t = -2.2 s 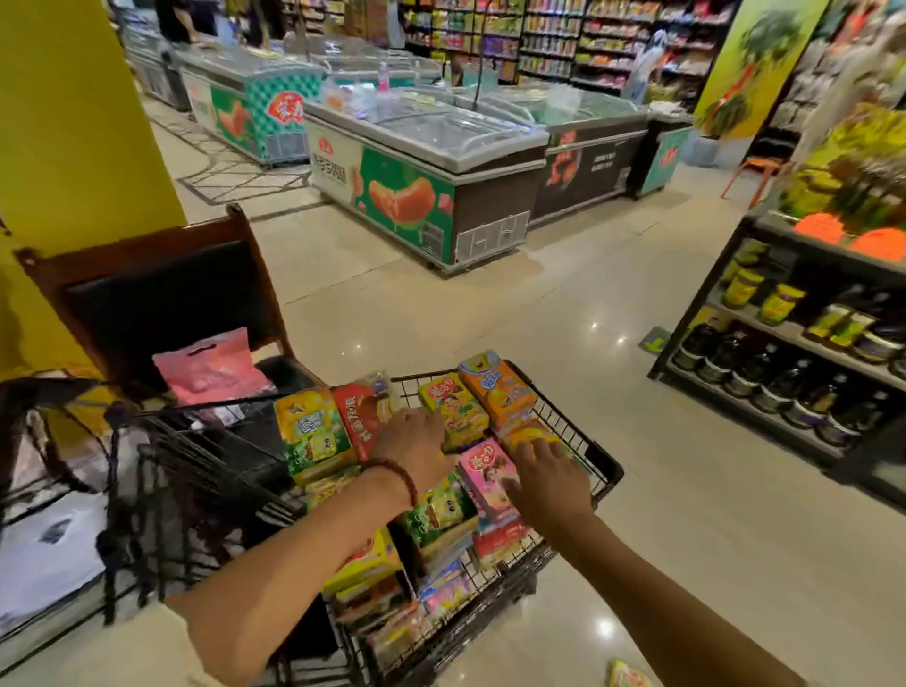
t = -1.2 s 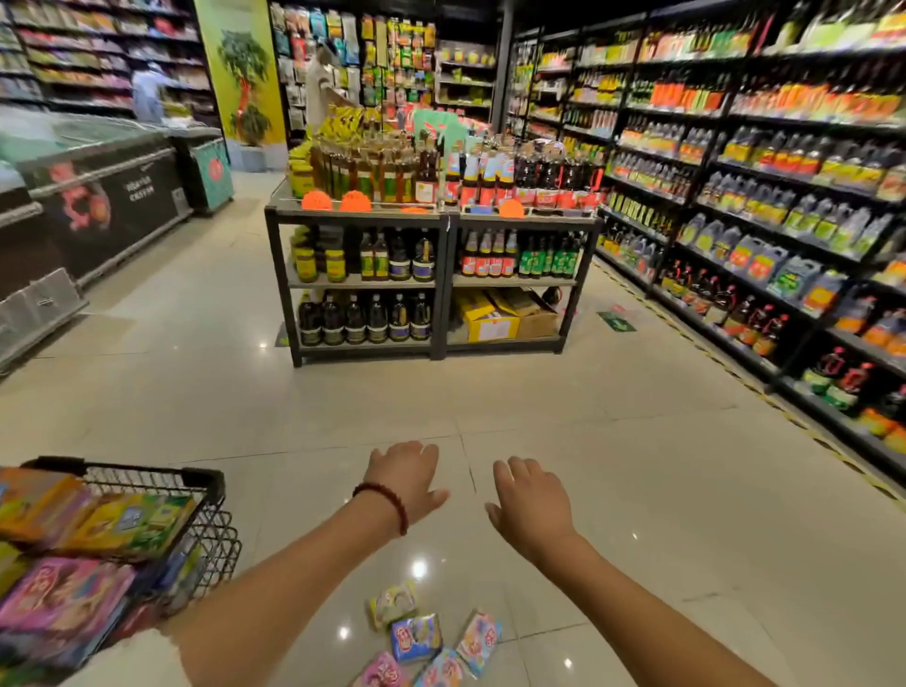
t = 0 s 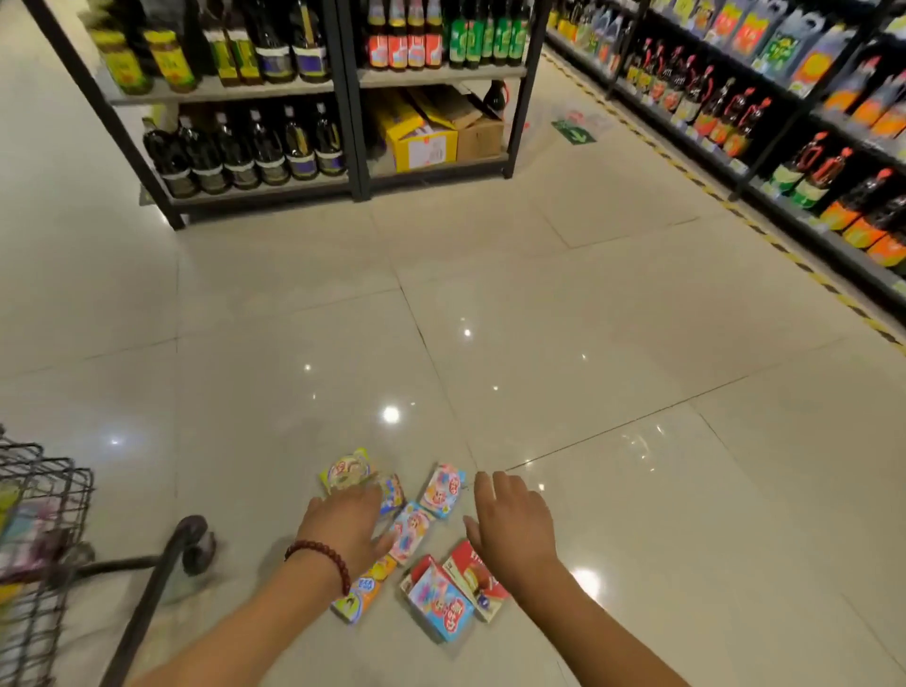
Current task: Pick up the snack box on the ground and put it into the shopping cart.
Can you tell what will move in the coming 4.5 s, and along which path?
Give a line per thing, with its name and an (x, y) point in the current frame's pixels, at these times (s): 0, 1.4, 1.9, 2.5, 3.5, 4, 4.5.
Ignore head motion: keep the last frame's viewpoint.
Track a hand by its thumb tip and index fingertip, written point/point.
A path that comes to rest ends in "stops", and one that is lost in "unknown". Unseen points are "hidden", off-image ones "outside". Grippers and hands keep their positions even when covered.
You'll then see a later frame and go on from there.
orange snack box: (362, 589) (367, 577) (367, 596) (354, 557) (109, 375) outside outside
light blue snack box with large red logo: (440, 603) (432, 599) (429, 611) (427, 565) (322, 342) outside outside
left hand: (397, 521)/(383, 486) (372, 606)/(338, 575) (375, 612)/(344, 604) (364, 576)/(342, 567) (120, 414)/(123, 405) outside unknown
right hand: (464, 568)/(481, 516) (420, 617)/(450, 589) (426, 602)/(442, 584) (425, 549)/(439, 545) (321, 296)/(349, 300) outside outside

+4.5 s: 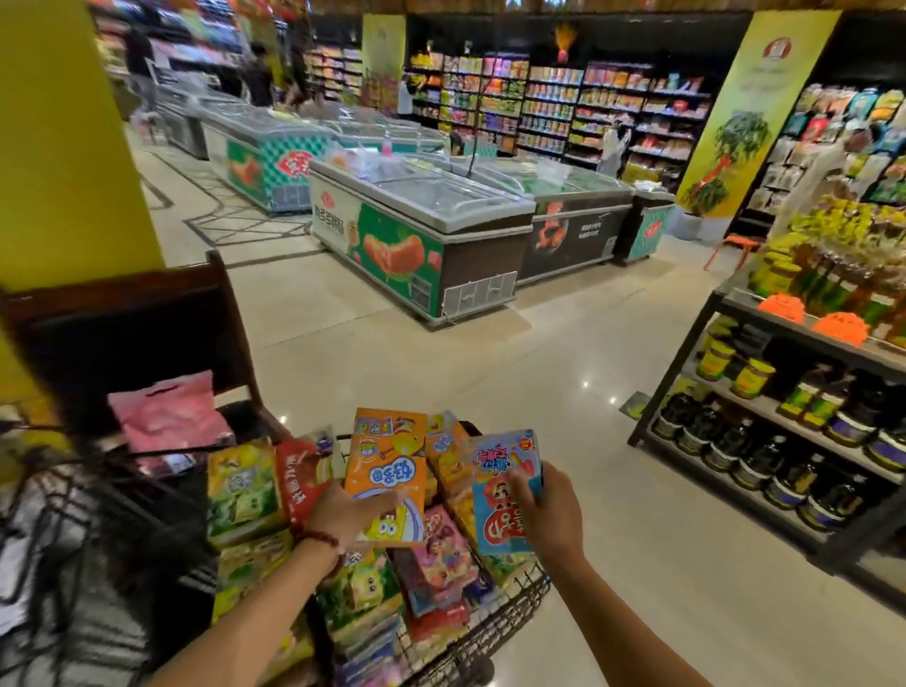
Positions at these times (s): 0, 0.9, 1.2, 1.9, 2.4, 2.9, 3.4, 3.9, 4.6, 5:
orange snack box: (386, 475) (238, 475) (241, 475) (245, 476) (238, 468) stops
light blue snack box with large red logo: (505, 490) (316, 447) (307, 456) (312, 464) stops
left hand: (414, 492)/(389, 496) (259, 463)/(234, 501) (260, 478)/(245, 486) (260, 471)/(230, 486) (315, 477)/(265, 450) (528, 573)/(501, 525) outside outside outside outside
right hand: (505, 465)/(514, 480) (315, 430)/(323, 443) (305, 438)/(316, 451) (323, 472)/(335, 450) (408, 485)/(424, 486) (574, 583)/(596, 580) outside outside outside outside

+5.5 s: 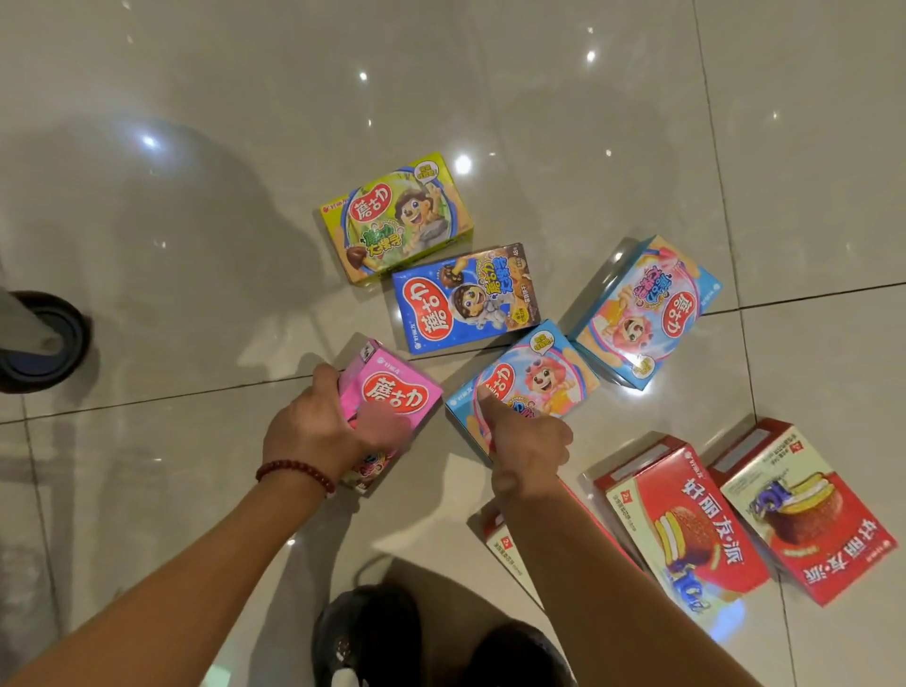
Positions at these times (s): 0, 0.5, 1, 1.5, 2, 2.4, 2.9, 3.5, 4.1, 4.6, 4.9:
pink snack box: (382, 414) (347, 448) hidden hidden hidden hidden hidden hidden hidden hidden hidden
light blue and pink snack box: (522, 385) (505, 411) hidden hidden hidden hidden hidden hidden hidden hidden hidden
left hand: (401, 422)/(345, 390) (379, 449)/(317, 401) unknown
right hand: (475, 383)/(531, 421) (506, 417)/(531, 415) unknown

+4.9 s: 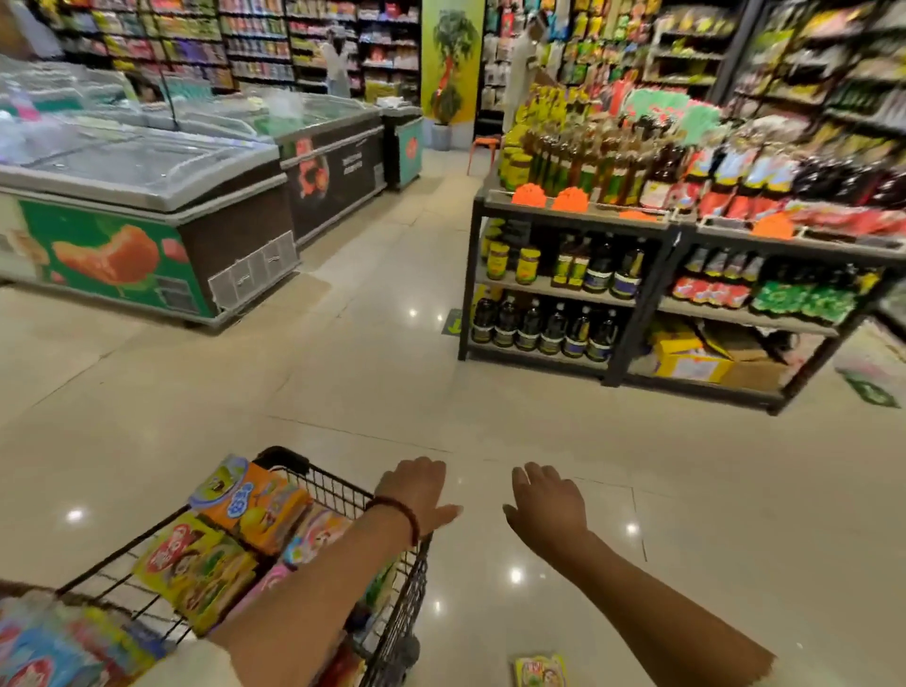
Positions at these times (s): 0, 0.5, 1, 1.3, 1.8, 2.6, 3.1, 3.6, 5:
yellow-green snack box: (539, 671) (539, 671) (539, 671) (539, 671) (539, 671) outside (551, 651) (585, 541) (248, 470)
dark blue snack box: outside outside outside outside outside outside outside (651, 588) (379, 391)
left hand: (463, 505)/(440, 471) (636, 517)/(608, 481) (640, 542)/(609, 509) (599, 589)/(579, 558) (552, 677)/(542, 644) outside/(528, 680) (559, 670)/(538, 653) (597, 561)/(570, 547) (283, 465)/(240, 494)
right hand: (505, 495)/(516, 467) (705, 535)/(725, 520) (714, 577)/(735, 571) (648, 666)/(671, 649) outside outside outside (656, 581)/(662, 584) (374, 380)/(385, 372)

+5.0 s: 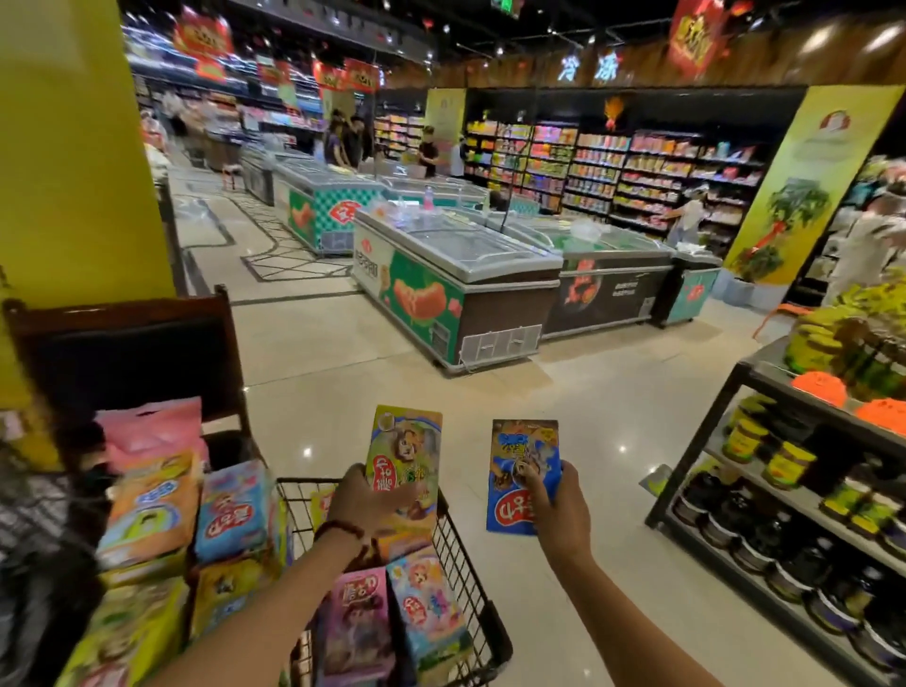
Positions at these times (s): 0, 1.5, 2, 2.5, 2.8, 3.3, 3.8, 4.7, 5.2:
yellow-green snack box: (403, 467) (362, 609) (357, 605) (349, 602) stops
dark blue snack box: (522, 476) (423, 590) stops
left hand: (425, 481)/(391, 486) (387, 596)/(326, 633) (372, 585)/(332, 569) (391, 565)/(363, 530) (439, 590)/(432, 532) outside unknown
right hand: (525, 466)/(538, 466) (428, 560)/(446, 570) (432, 565)/(450, 569) (441, 546)/(461, 541) (491, 594)/(522, 578) outside unknown

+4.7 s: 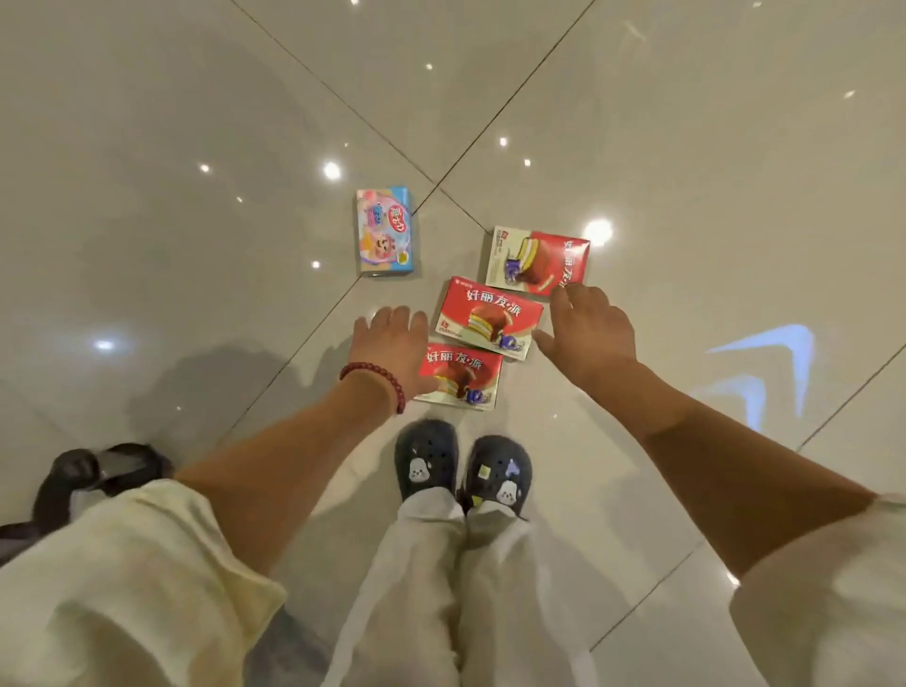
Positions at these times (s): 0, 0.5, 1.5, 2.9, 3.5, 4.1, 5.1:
red choco pie box: (456, 377) (456, 377) (432, 396) hidden hidden hidden hidden
red choco pie box: (488, 317) (488, 317) (493, 337) hidden hidden hidden hidden
left hand: (442, 376)/(420, 309) (450, 381)/(431, 333) (431, 409)/(410, 377) unknown
right hand: (533, 326)/(556, 287) (491, 342)/(523, 298) (493, 344)/(524, 329) unknown

